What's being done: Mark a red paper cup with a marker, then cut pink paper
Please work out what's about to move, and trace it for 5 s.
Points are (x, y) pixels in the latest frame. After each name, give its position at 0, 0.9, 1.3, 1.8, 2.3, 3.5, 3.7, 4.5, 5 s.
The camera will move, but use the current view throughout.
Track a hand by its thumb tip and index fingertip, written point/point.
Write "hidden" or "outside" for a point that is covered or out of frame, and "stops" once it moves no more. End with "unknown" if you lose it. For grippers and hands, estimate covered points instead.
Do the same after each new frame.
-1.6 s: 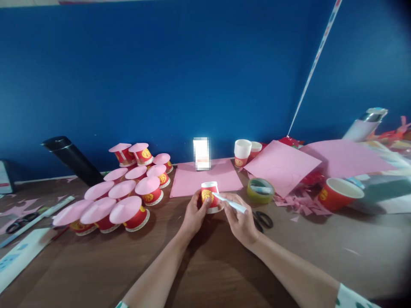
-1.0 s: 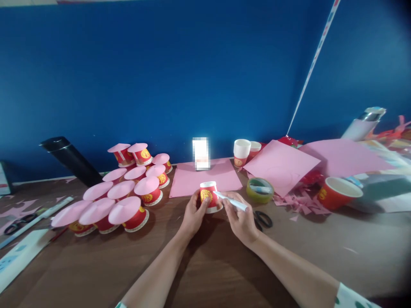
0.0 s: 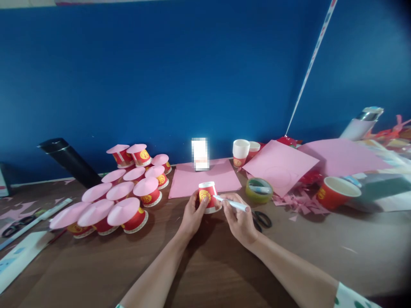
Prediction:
red paper cup with gold emblem: (208, 197) (209, 197) (208, 196) (209, 197) (210, 197) (208, 197) (208, 197) (201, 191) (201, 190)
left hand: (207, 197)/(206, 190) (207, 198)/(206, 190) (207, 198)/(207, 191) (207, 199)/(206, 190) (208, 198)/(206, 190) (207, 198)/(206, 190) (207, 198)/(205, 190) (194, 193)/(201, 190) (192, 193)/(199, 187)
right hand: (225, 203)/(220, 200) (224, 203)/(219, 200) (226, 202)/(221, 199) (225, 203)/(220, 197) (225, 203)/(219, 200) (226, 203)/(220, 200) (226, 203)/(221, 200) (223, 201)/(217, 193) (222, 201)/(216, 192)

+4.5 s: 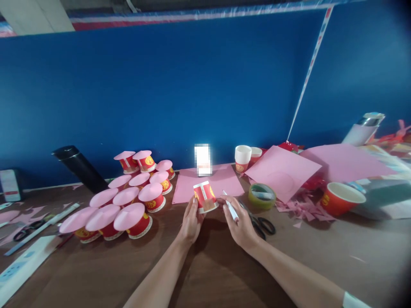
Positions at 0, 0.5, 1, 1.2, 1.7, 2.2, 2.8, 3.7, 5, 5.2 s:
white marker pen: (231, 207) (231, 207) (231, 208) (231, 207) (225, 210) (221, 211) (217, 212) (217, 215) stops
left hand: (197, 198)/(204, 195) (195, 198)/(203, 193) (209, 208)/(206, 196) (206, 205)/(204, 199) (207, 206)/(205, 200) (206, 204)/(206, 199) (205, 203)/(205, 199) (206, 207)/(204, 203) (208, 209)/(207, 204) (208, 209)/(206, 204)
right hand: (226, 206)/(220, 198) (226, 206)/(220, 198) (226, 207)/(218, 199) (226, 207)/(220, 198) (223, 211)/(218, 201) (221, 217)/(214, 204) (220, 220)/(213, 204) (220, 223)/(214, 212) stops

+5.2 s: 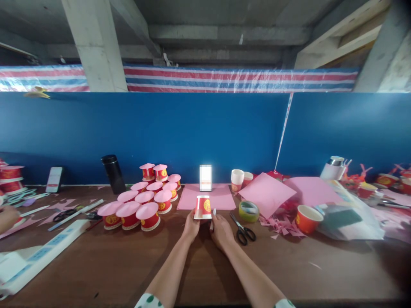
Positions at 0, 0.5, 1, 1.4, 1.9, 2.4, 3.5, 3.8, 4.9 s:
right hand: (214, 229)/(209, 218) (214, 230)/(209, 218) (214, 229)/(209, 218) (215, 229)/(209, 218) (214, 229)/(209, 218) (214, 227)/(209, 217) (216, 221)/(211, 215) stops

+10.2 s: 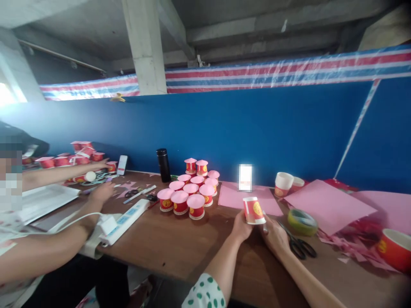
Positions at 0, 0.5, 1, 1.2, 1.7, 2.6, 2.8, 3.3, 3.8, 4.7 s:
red paper cup with gold emblem: (253, 210) (253, 210) (260, 204) (255, 206) (247, 205) (243, 202) (244, 202) (244, 202) (243, 203) (247, 205)
white marker pen: (265, 226) (267, 227) (273, 219) (269, 220) (267, 216) (269, 216) (268, 217) (267, 215) (276, 217) (269, 218)
left hand: (261, 220)/(259, 214) (261, 220)/(256, 211) (268, 225)/(256, 203) (260, 211)/(254, 202) (247, 205)/(244, 201) (241, 199)/(243, 199) (241, 200)/(244, 200) (238, 199)/(245, 201) (235, 197)/(243, 199) (241, 199)/(247, 202)
right hand: (263, 223)/(259, 214) (262, 222)/(259, 215) (265, 214)/(263, 210) (264, 217)/(261, 211) (263, 214)/(259, 208) (263, 215)/(261, 206) (262, 215)/(258, 206) (262, 214)/(258, 205) (267, 215)/(264, 209) (264, 216)/(259, 215)

